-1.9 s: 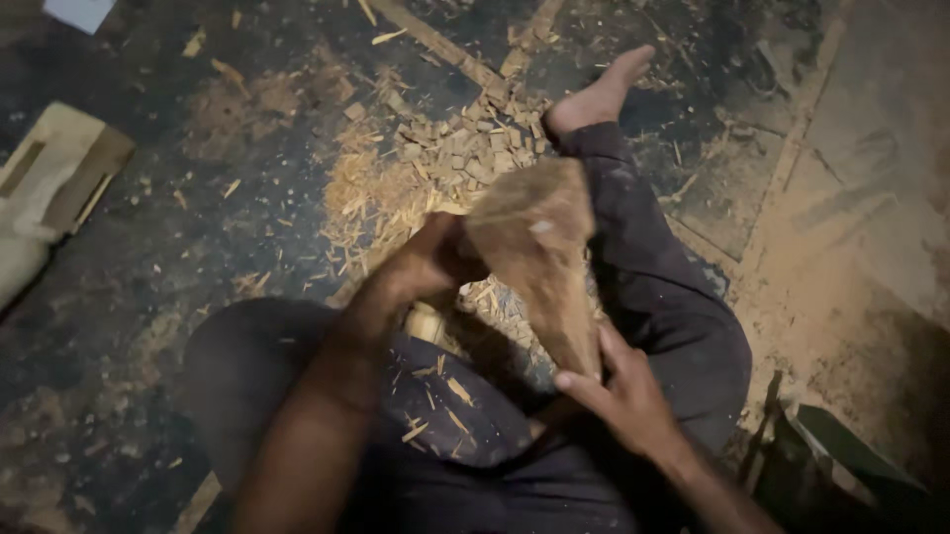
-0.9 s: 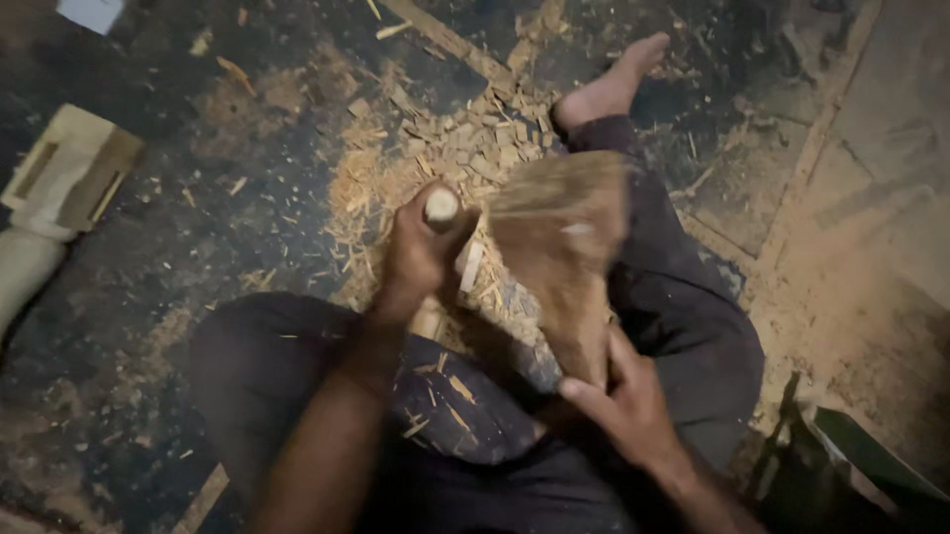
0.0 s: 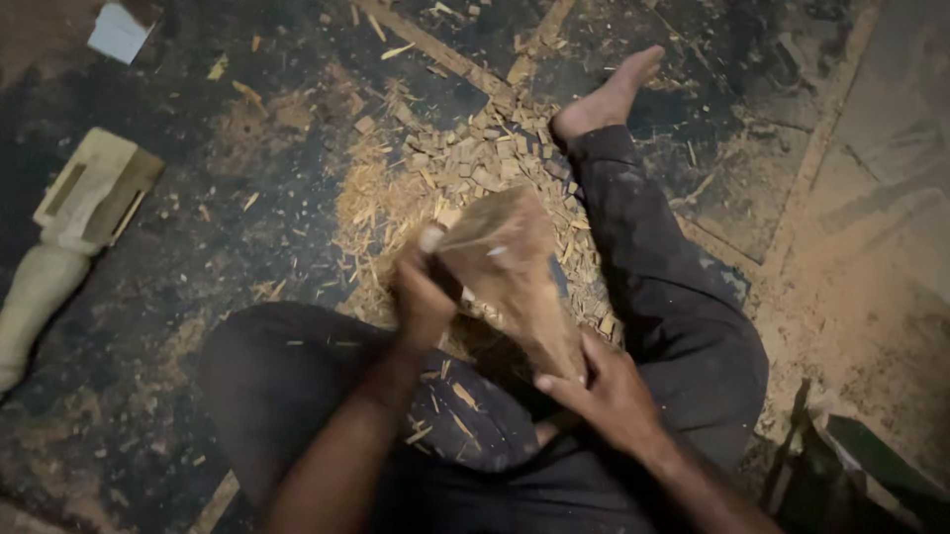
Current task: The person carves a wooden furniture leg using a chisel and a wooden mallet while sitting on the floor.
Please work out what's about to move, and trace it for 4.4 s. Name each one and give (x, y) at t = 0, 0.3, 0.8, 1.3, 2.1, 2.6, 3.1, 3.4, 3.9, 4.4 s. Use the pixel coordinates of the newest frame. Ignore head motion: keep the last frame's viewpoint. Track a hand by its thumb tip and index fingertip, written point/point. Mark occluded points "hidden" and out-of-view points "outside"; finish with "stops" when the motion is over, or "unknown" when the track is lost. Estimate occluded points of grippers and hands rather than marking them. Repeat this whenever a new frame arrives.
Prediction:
wooden mallet: (520, 289) (515, 272) (586, 249) (694, 273) (519, 269) (555, 273) (519, 291) (585, 279) (543, 316) (583, 329)
wide chisel with light handle: (432, 242) (444, 244) (464, 247) (388, 236) (446, 256) (472, 264) (444, 243) (428, 231) (434, 270) (364, 243)
left hand: (470, 254)/(435, 220) (477, 254)/(462, 245) (492, 263)/(483, 256) (445, 228)/(423, 197) (492, 274)/(482, 265) (489, 278)/(470, 228) (493, 257)/(482, 268) (455, 225)/(439, 249) (462, 270)/(452, 258) (418, 236)/(395, 236)
right hand: (541, 387)/(559, 343) (543, 364)/(575, 298) (575, 364)/(583, 314) (648, 387)/(645, 360) (557, 363)/(581, 317) (557, 386)/(571, 330) (565, 381)/(591, 332) (565, 395)/(582, 329) (551, 398)/(575, 323) (580, 390)/(575, 371)

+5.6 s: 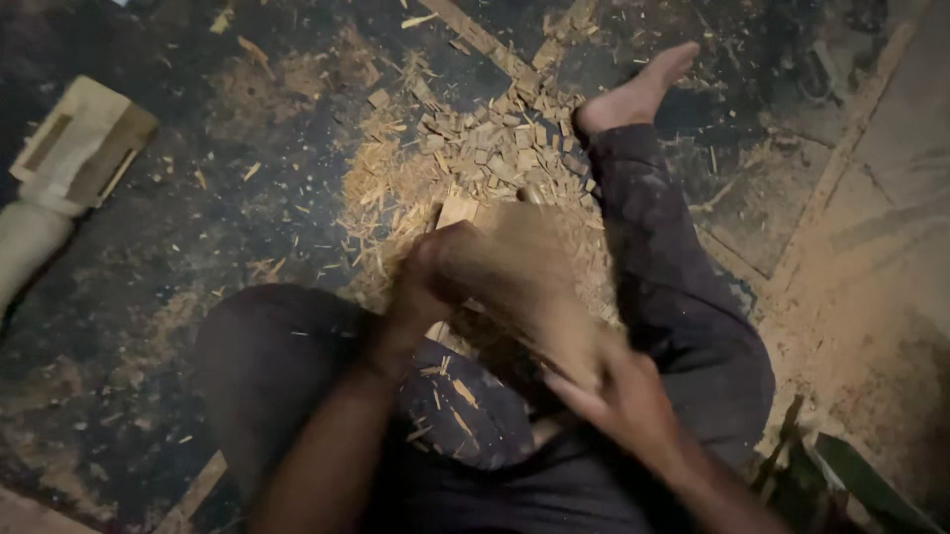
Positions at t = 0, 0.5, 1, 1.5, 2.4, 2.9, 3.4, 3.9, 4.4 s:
wooden mallet: (527, 297) (504, 301) (525, 292) (556, 345) (673, 238) (644, 241) (502, 261) (485, 269) (498, 275)
wide chisel with light handle: hidden hidden (415, 236) (364, 243) (445, 248) (411, 225) hidden hidden hidden
left hand: (497, 259)/(479, 262) (478, 248)/(464, 242) (462, 231)/(435, 229) (425, 220)/(405, 222) (484, 250)/(459, 244) (449, 218)/(426, 235) (455, 220)/(449, 217) (462, 251)/(460, 253) (465, 250)/(448, 254)
right hand: (560, 387)/(594, 351) (544, 387)/(568, 336) (540, 388)/(556, 333) (561, 390)/(555, 415) (584, 361)/(596, 309) (608, 382)/(622, 314) (539, 368)/(561, 283) (533, 355)/(558, 271) (529, 364)/(557, 291)

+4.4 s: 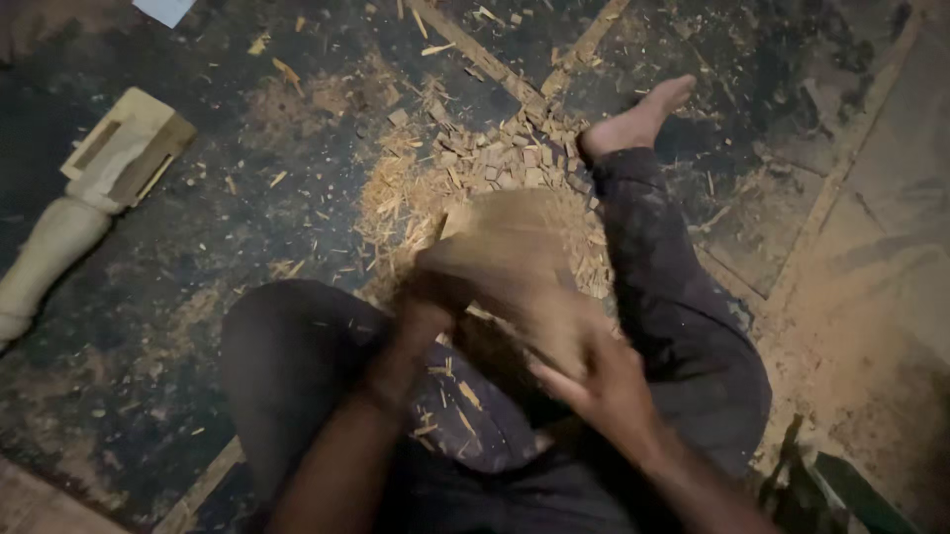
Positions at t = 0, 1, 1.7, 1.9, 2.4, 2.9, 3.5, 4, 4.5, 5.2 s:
wooden mallet: (520, 282) (517, 298) (553, 376) (554, 375) (553, 363) (771, 322) (535, 272) (504, 265) (515, 257) (547, 359)
wide chisel with light handle: hidden hidden (371, 229) (383, 245) (405, 241) (470, 272) hidden hidden hidden (427, 231)
left hand: (486, 258)/(468, 261) (484, 294)/(474, 270) (422, 207)/(395, 220) (438, 218)/(406, 229) (466, 225)/(437, 238) (508, 274)/(483, 268) (471, 249)/(481, 249) (460, 230)/(463, 212) (394, 226)/(430, 239) (462, 222)/(444, 231)
right hand: (546, 370)/(576, 301) (547, 384)/(589, 306) (550, 429)/(571, 387) (551, 424)/(579, 375) (546, 407)/(563, 369) (615, 426)/(629, 364) (539, 372)/(577, 313) (523, 351)/(559, 271) (524, 352)/(579, 266) (535, 384)/(566, 350)

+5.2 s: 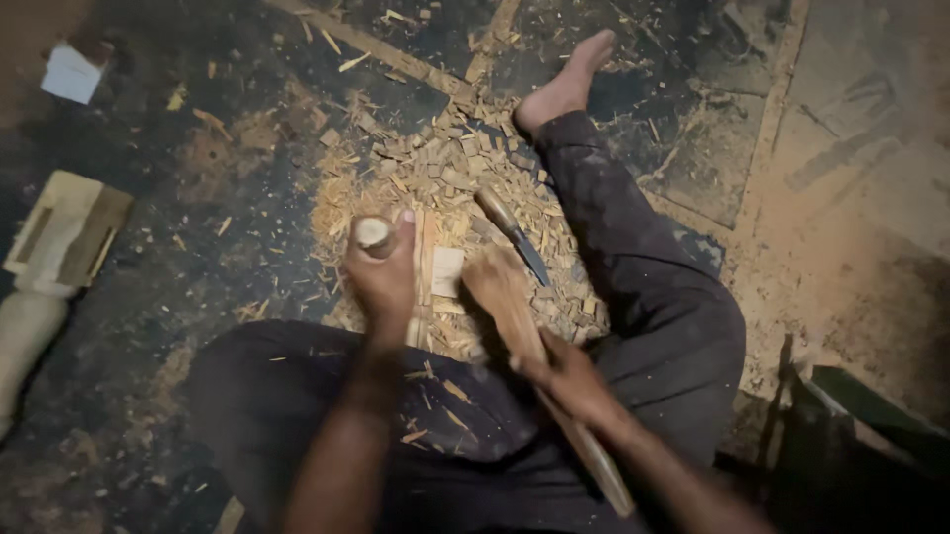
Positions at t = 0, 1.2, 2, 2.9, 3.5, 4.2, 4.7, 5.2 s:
wooden mallet: (522, 334) (482, 344) stops
wide chisel with light handle: (373, 234) (542, 215) stops
narrow chisel with dark handle: (512, 233) (521, 219) (376, 195) hidden hidden hidden hidden (403, 183)
left hand: (404, 218)/(390, 232) (353, 160)/(351, 148) (408, 190)/(400, 191) (442, 216)/(440, 207) (445, 224)/(440, 210) (433, 197)/(416, 175) (434, 219)/(419, 221) (424, 189)/(412, 194)
right hand: (514, 359)/(542, 322) (529, 247)/(542, 227) (460, 191)/(453, 179) (349, 186)/(361, 194) (350, 163)/(366, 197) (358, 170)/(384, 206) (376, 171)/(393, 210) (419, 131)/(407, 126)

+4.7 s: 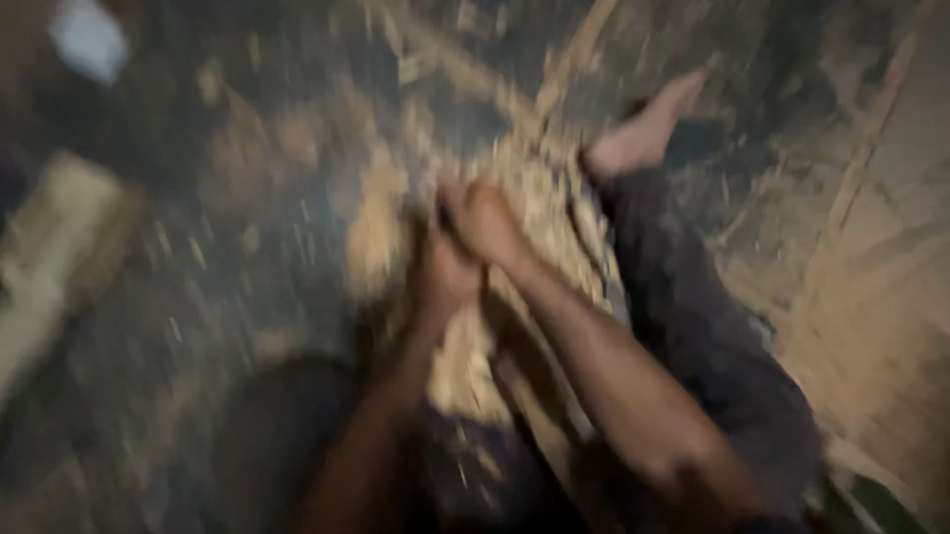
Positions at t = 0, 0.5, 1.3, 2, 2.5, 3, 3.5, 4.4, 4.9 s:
wooden mallet: (542, 415) (542, 415) (589, 341) (564, 342) (547, 390) (579, 461) stops
narrow chisel with dark handle: hidden (466, 200) (456, 282) (410, 255) (421, 307) (433, 334) (558, 249) (533, 247) (526, 246)
turned wooden furniture leg: (456, 363) (456, 363) (456, 363) (456, 363) (456, 363) (456, 363) (416, 256) (412, 253) (406, 276)
left hand: (486, 235)/(466, 233) (490, 209)/(473, 210) (501, 281)/(478, 280) (441, 290)/(440, 271) (467, 317)/(456, 292) (524, 401)/(508, 371) (439, 292)/(397, 286) (482, 252)/(516, 212) (459, 266)/(491, 223)
right hand: (441, 181)/(449, 223) (502, 148)/(482, 137) (593, 436)/(615, 355) (566, 437)/(594, 330) (552, 430)/(559, 391) (526, 430)/(574, 341) (566, 305)/(567, 295) (595, 312)/(590, 309) (561, 300)/(558, 298)

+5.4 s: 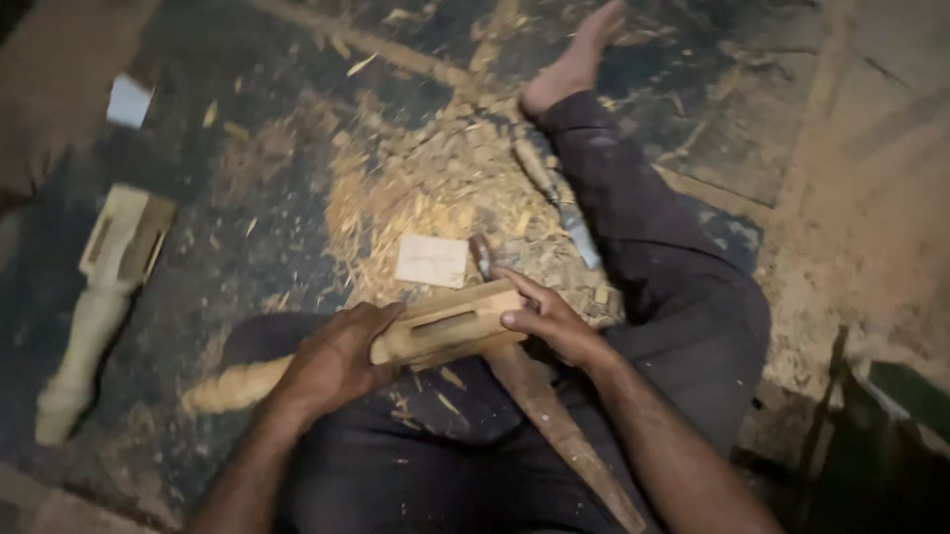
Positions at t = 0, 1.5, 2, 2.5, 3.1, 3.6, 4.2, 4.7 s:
wooden mallet: (552, 418) (552, 418) (552, 418) (552, 418) (552, 418) (552, 418) (552, 368) (630, 228)
wide chisel with light handle: (557, 205) (557, 205) (557, 205) (557, 205) (553, 193) (501, 204) (383, 188) (446, 209)
turned wooden furniture leg: (371, 349) (380, 327) (379, 332) (392, 209) (415, 276) (404, 305) stops
left hand: (395, 371)/(401, 300) (237, 370)/(227, 353) (418, 353)/(409, 283) (405, 219)/(367, 188) (441, 303)/(400, 290) (407, 206)/(345, 195) (402, 192)/(403, 168) (471, 218)/(465, 217)
right hand: (506, 316)/(493, 271) (528, 283)/(509, 286) (530, 284)/(507, 283) (544, 262)/(544, 258) (579, 240)/(585, 228) (528, 263)/(523, 257) (589, 441)/(598, 371) (639, 359)/(667, 291)

